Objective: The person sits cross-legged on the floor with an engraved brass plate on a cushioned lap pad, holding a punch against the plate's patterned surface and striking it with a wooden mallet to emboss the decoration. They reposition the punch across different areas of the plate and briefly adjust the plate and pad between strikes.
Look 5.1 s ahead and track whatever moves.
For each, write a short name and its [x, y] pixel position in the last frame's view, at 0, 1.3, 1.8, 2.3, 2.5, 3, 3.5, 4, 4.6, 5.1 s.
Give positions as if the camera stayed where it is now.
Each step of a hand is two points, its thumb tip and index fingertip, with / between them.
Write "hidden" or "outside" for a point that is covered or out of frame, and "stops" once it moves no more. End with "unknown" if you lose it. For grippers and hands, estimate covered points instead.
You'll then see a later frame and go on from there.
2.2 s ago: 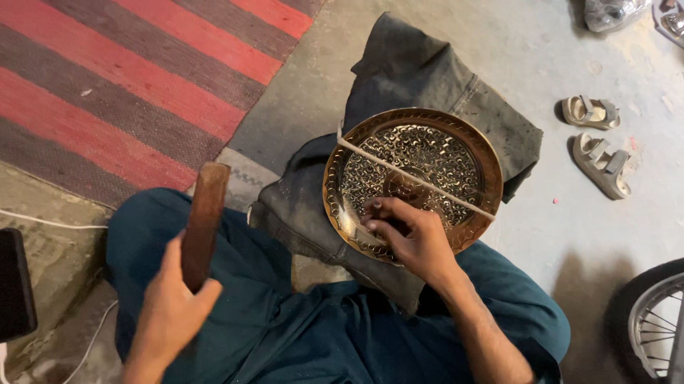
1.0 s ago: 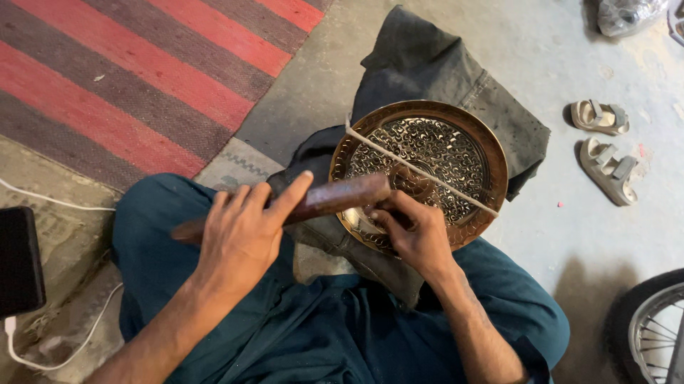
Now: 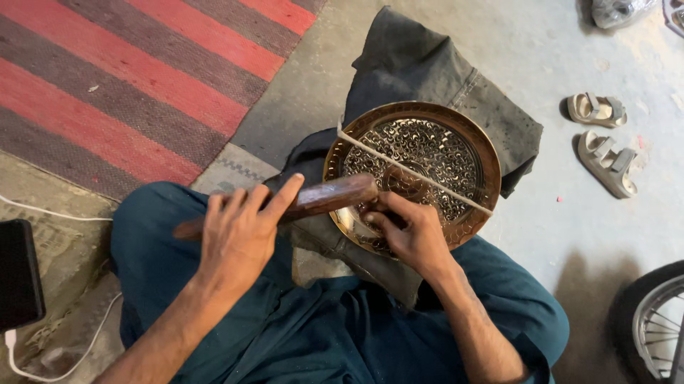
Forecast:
wooden mallet stick: [282, 207] [295, 201] [281, 204] [282, 191] [287, 192] [280, 206] [292, 204] [203, 241] [278, 198] [286, 213]
left hand: [269, 217]/[296, 174] [282, 239]/[284, 180] [270, 228]/[284, 174] [278, 227]/[267, 171] [277, 223]/[273, 171] [267, 227]/[280, 178] [276, 227]/[283, 176] [295, 244]/[275, 206] [281, 232]/[262, 173] [273, 230]/[289, 181]

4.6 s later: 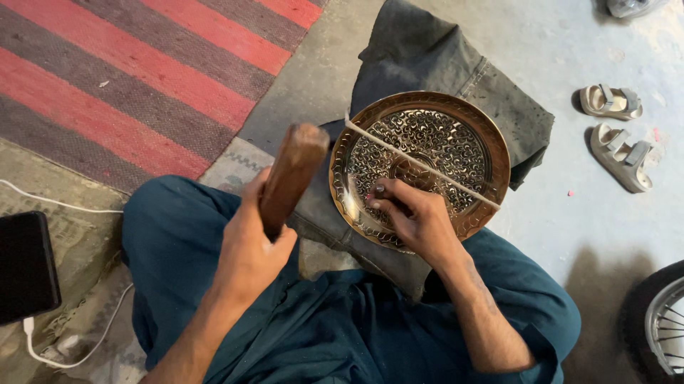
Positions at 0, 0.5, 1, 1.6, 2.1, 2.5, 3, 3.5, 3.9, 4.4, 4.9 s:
wooden mallet stick: [284, 189] [293, 204] [289, 202] [290, 199] [292, 202] [205, 220] [290, 213] [296, 201] [293, 184] [290, 202] [293, 193]
small metal punch: [378, 192] [379, 192] [379, 189] [379, 191] [381, 191] [400, 185] [379, 188] stops
left hand: [287, 223]/[268, 164] [279, 222]/[295, 172] [279, 215]/[292, 171] [278, 220]/[290, 170] [277, 223]/[292, 173] [297, 237]/[290, 215] [274, 241]/[278, 186] [288, 227]/[286, 172] [287, 218]/[269, 163] [277, 217]/[292, 172] [283, 216]/[285, 165]
right hand: [376, 204]/[375, 184] [376, 204]/[374, 186] [379, 202]/[373, 178] [377, 202]/[373, 180] [377, 203]/[374, 179] [392, 197]/[389, 182] [377, 200]/[374, 181] [379, 198]/[377, 177] [377, 197]/[375, 176] [377, 199]/[375, 177] [379, 198]/[376, 181]

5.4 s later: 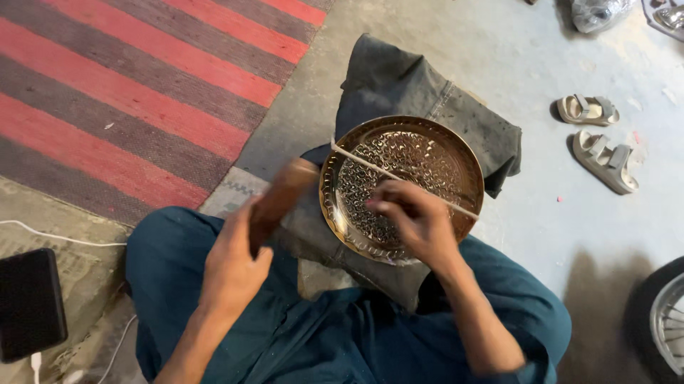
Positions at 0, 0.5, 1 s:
wooden mallet stick: [274, 208] [196, 250] [208, 251]
small metal punch: [383, 198] [492, 224] [394, 196]
left hand: [268, 246]/[253, 193] [203, 283]/[179, 244] [210, 276]/[188, 242]
right hand: [382, 206]/[378, 194] [481, 226]/[486, 218] [385, 207]/[382, 194]

